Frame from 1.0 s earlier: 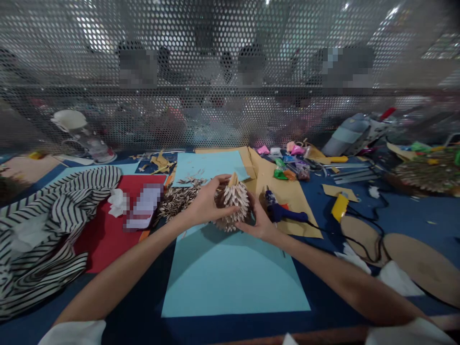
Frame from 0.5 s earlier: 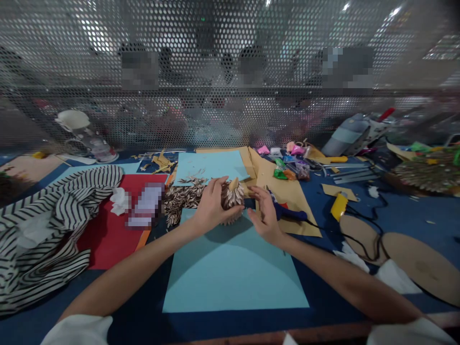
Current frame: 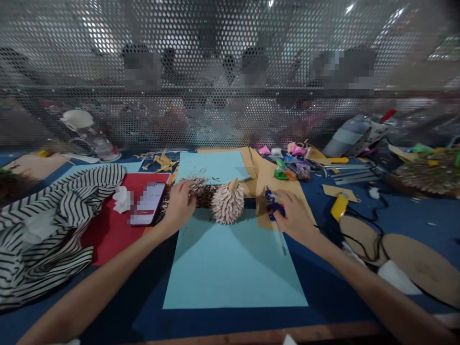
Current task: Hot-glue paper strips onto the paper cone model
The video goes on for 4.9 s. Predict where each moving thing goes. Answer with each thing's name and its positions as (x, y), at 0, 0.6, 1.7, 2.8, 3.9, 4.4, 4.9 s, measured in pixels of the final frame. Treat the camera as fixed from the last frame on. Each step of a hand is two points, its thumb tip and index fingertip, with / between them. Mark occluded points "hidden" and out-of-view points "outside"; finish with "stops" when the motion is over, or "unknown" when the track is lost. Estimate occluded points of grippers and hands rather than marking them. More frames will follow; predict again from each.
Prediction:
blue hot glue gun: (274, 204) (276, 199) (280, 203) (282, 204) (285, 206) (283, 211) (273, 221)
small brown paper strip: hidden hidden hidden hidden (203, 180) (220, 214) (229, 214)
left hand: (191, 193)/(195, 182) (199, 186)/(196, 177) (202, 185)/(205, 183) (193, 196)/(193, 199) (205, 185)/(201, 185) (218, 218)/(218, 217) (228, 216)/(228, 216)
right hand: (277, 208)/(272, 192) (278, 210)/(279, 200) (273, 212)/(270, 210) (274, 212)/(271, 211) (274, 212)/(273, 212) (273, 215)/(269, 216) (264, 226)/(259, 232)

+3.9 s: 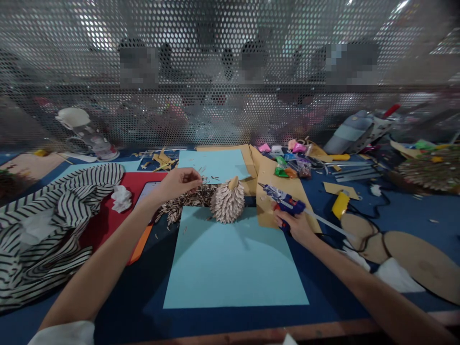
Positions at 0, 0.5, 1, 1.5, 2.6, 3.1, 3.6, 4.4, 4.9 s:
blue hot glue gun: (286, 204) (284, 210) (274, 220) (270, 220) stops
small brown paper strip: (202, 179) (220, 213) (229, 213) stops
left hand: (204, 184)/(201, 184) (218, 218)/(217, 216) (228, 215)/(228, 215) (226, 215)/(223, 222) stops
right hand: (274, 211)/(274, 210) (274, 213)/(270, 215) (265, 225)/(259, 231) (260, 225)/(263, 236) (257, 228)/(263, 239) (258, 229)/(265, 240) (257, 231)/(263, 239) stops

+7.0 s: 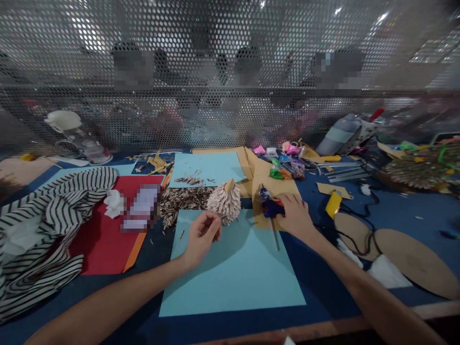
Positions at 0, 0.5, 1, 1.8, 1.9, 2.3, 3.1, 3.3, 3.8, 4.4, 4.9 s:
spiky paper cone model: (224, 202) (225, 203) (230, 199) (235, 201) stops
small brown paper strip: (219, 219) (215, 218) (221, 224) (217, 210) (215, 207) (227, 189) hidden hidden hidden hidden hidden
left hand: (220, 219)/(218, 226) (214, 218)/(215, 222) (217, 225)/(220, 227) (214, 215)/(216, 216) (213, 210)/(215, 211) (224, 195)/(229, 193) (225, 199)/(233, 195) stops
right hand: (281, 212)/(274, 199) (229, 223)/(240, 186) (226, 223)/(240, 185) (231, 225)/(245, 191) stops

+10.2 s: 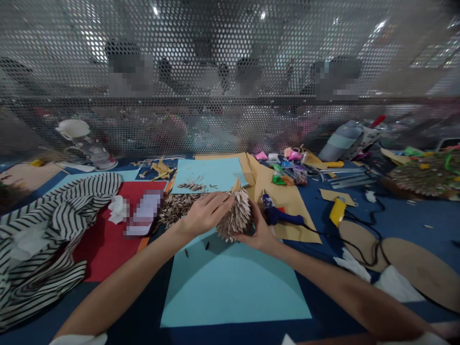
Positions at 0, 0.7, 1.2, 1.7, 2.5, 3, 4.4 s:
left hand: (227, 207)/(236, 201) (216, 189)/(221, 182) (186, 203)/(192, 201) (193, 208)/(191, 200) (187, 196)/(189, 195) (186, 194)/(186, 191) (189, 200)/(191, 202)
right hand: (235, 236)/(245, 197) (239, 226)/(251, 195) (233, 236)/(241, 199) (234, 233)/(244, 198) (239, 229)/(240, 201) stops

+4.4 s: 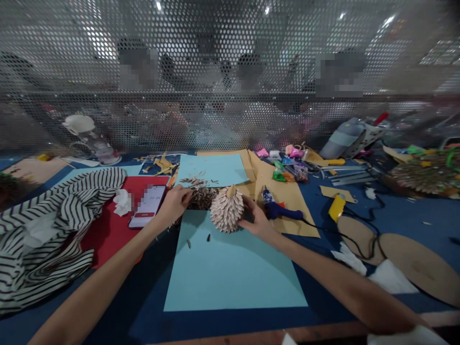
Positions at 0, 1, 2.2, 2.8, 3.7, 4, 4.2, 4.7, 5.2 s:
left hand: (190, 194)/(193, 197) (193, 196)/(198, 192) (188, 190)/(190, 190) (187, 187)/(190, 186) (178, 197)/(184, 192) (179, 210)/(188, 197) (180, 204)/(187, 198) (188, 192)/(186, 195) (191, 196)/(192, 192)
right hand: (237, 220)/(237, 195) (254, 213)/(251, 187) (269, 205)/(268, 205) stops

